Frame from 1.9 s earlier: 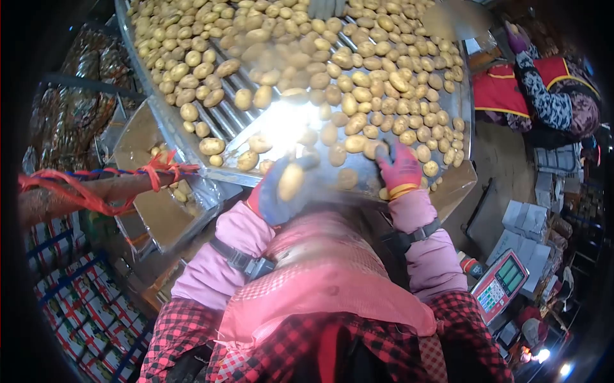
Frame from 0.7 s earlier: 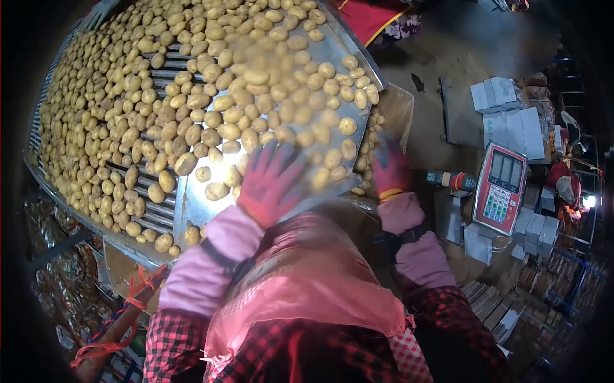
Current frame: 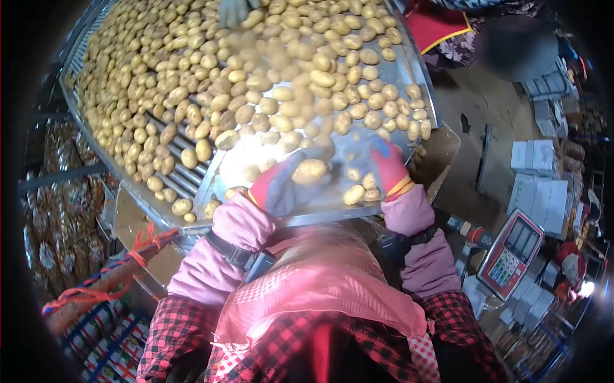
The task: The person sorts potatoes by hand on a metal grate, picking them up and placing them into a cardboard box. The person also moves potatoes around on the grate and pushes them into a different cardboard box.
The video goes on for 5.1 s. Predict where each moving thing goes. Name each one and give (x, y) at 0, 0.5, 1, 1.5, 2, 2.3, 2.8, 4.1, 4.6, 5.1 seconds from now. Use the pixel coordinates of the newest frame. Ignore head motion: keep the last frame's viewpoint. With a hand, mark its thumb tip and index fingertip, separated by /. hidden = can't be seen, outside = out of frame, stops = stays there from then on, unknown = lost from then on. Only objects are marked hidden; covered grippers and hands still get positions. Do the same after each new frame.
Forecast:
oval yellow potato: (310, 171) (248, 193) hidden hidden hidden hidden hidden hidden hidden hidden
left hand: (297, 153)/(320, 148) (228, 189)/(247, 175) (307, 210)/(314, 178) (299, 126)/(295, 102) (276, 153)/(268, 125) (321, 182)/(315, 149) (302, 197)/(302, 166) (251, 148)/(242, 121) (233, 200)/(221, 176) (218, 167)/(207, 144)
right hand: (360, 151)/(360, 135) (339, 210)/(338, 185) (331, 199)/(334, 172) (376, 170)/(379, 144) (372, 170)/(373, 140) (315, 72)/(320, 43) (357, 108)/(367, 85) (402, 172)/(419, 151) (367, 183)/(380, 154) (349, 130)/(363, 103)

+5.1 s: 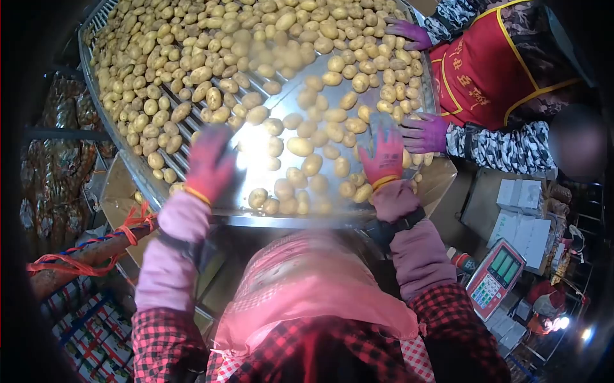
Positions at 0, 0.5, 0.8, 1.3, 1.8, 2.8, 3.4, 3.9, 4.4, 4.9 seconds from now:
left hand: (235, 154)/(229, 128) (286, 201)/(290, 167) (218, 181)/(209, 158) (209, 196)/(197, 175) (242, 219)/(239, 192) (199, 179)/(182, 159) (200, 184)/(183, 162) (193, 182)/(182, 166) (194, 185)/(184, 166) (191, 180)/(182, 166)
right hand: (365, 144)/(383, 122) (372, 192)/(395, 167) (379, 190)/(407, 168) (355, 206)/(373, 181) (356, 204)/(374, 181) (225, 61)/(220, 34) (215, 96)/(205, 81) (212, 30)/(208, 28) (275, 69)/(269, 56) (111, 38)/(116, 7)

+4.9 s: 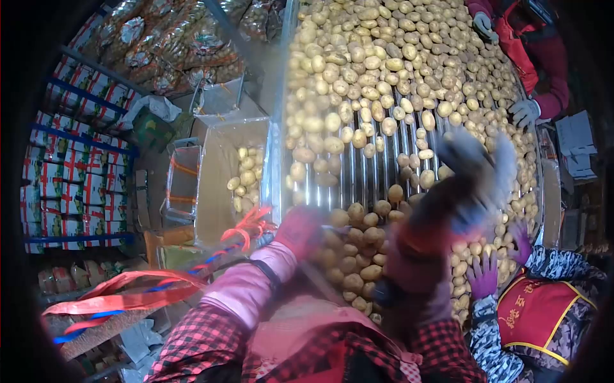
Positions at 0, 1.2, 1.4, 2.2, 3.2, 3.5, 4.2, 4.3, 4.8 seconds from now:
handful of small potatoes: hidden hidden hidden hidden (331, 252) (314, 239) stops
left hand: (324, 238)/(325, 217) (318, 233)/(324, 216) (319, 234)/(326, 217) (318, 234)/(323, 217) (329, 232)/(349, 232) (313, 221)/(333, 217) (318, 220)/(337, 220) stops
right hand: (454, 181)/(486, 148) (448, 146)/(445, 138) (448, 133)/(448, 125) (403, 125)/(414, 113) (369, 164)/(377, 158) (366, 184)/(374, 175) (359, 117)/(351, 103) (361, 126)/(356, 111) (357, 114)/(366, 101)

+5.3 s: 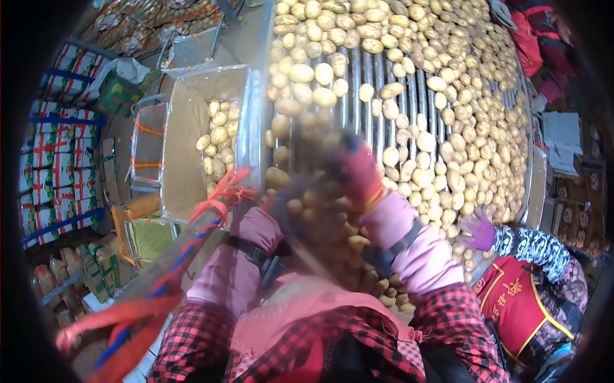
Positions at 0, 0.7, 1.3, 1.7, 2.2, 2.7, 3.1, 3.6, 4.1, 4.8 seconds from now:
handful of small potatoes: (304, 204) (234, 264) (214, 268) (209, 257) (142, 269) hidden hidden hidden hidden hidden
small yellow potato: hidden hidden (294, 220) (270, 282) hidden hidden hidden hidden hidden hidden
left hand: (301, 176)/(323, 174) (239, 247)/(240, 258) (203, 253)/(220, 248) (189, 244)/(210, 234) (130, 268)/(134, 258) (206, 251)/(228, 248) (341, 305)/(362, 299) (403, 261)/(419, 252) (397, 255)/(416, 241) (363, 266)/(381, 253)
right hand: (326, 167)/(324, 157) (282, 143)/(284, 126) (283, 235)/(294, 191) (279, 282)/(262, 270) (164, 225)/(162, 226) (317, 309)/(315, 296) (330, 331)/(330, 328) (349, 337)/(348, 327) (389, 339)/(386, 331) (364, 355)/(361, 351)

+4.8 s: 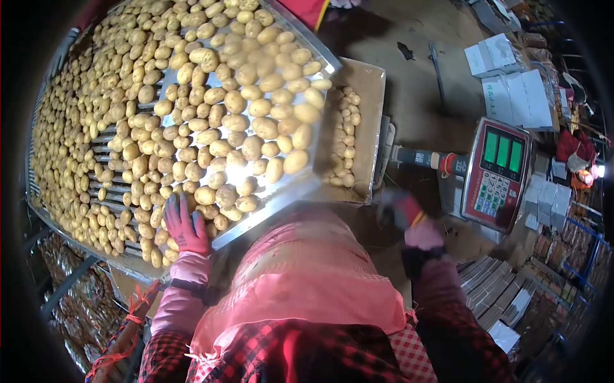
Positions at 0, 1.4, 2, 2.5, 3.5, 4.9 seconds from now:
left hand: (198, 214)/(183, 196) (179, 231)/(159, 219) stops
right hand: (384, 202)/(377, 204) (288, 158)/(295, 122) (250, 72)/(262, 32) (220, 119)/(216, 94) (248, 88)/(240, 61) (191, 48)/(187, 27)

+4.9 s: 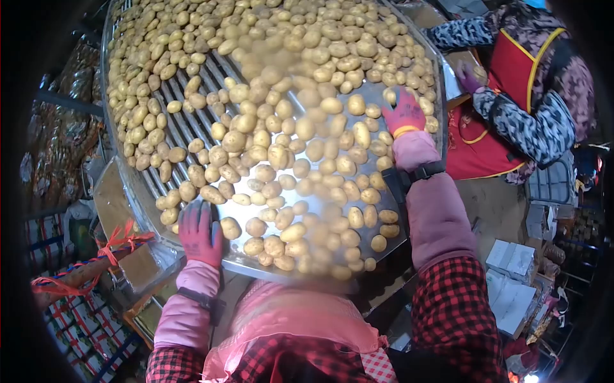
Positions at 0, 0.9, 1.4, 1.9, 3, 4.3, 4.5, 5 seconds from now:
handful of small potatoes: hidden hidden hidden hidden (235, 250) (209, 257) (210, 268) (214, 283)
left hand: (214, 226)/(203, 206) (214, 228)/(204, 209) (212, 228)/(204, 210) (211, 230)/(203, 212) (237, 235)/(260, 232) (193, 240)/(213, 231) (196, 249)/(215, 246) (210, 260)/(212, 278)
right hand: (377, 112)/(391, 90) (246, 211)/(236, 196) (323, 129)/(323, 116) (346, 166)/(345, 158) (250, 256)/(242, 237) (284, 239)/(283, 216) (367, 197)/(387, 177) (319, 228)/(321, 202)

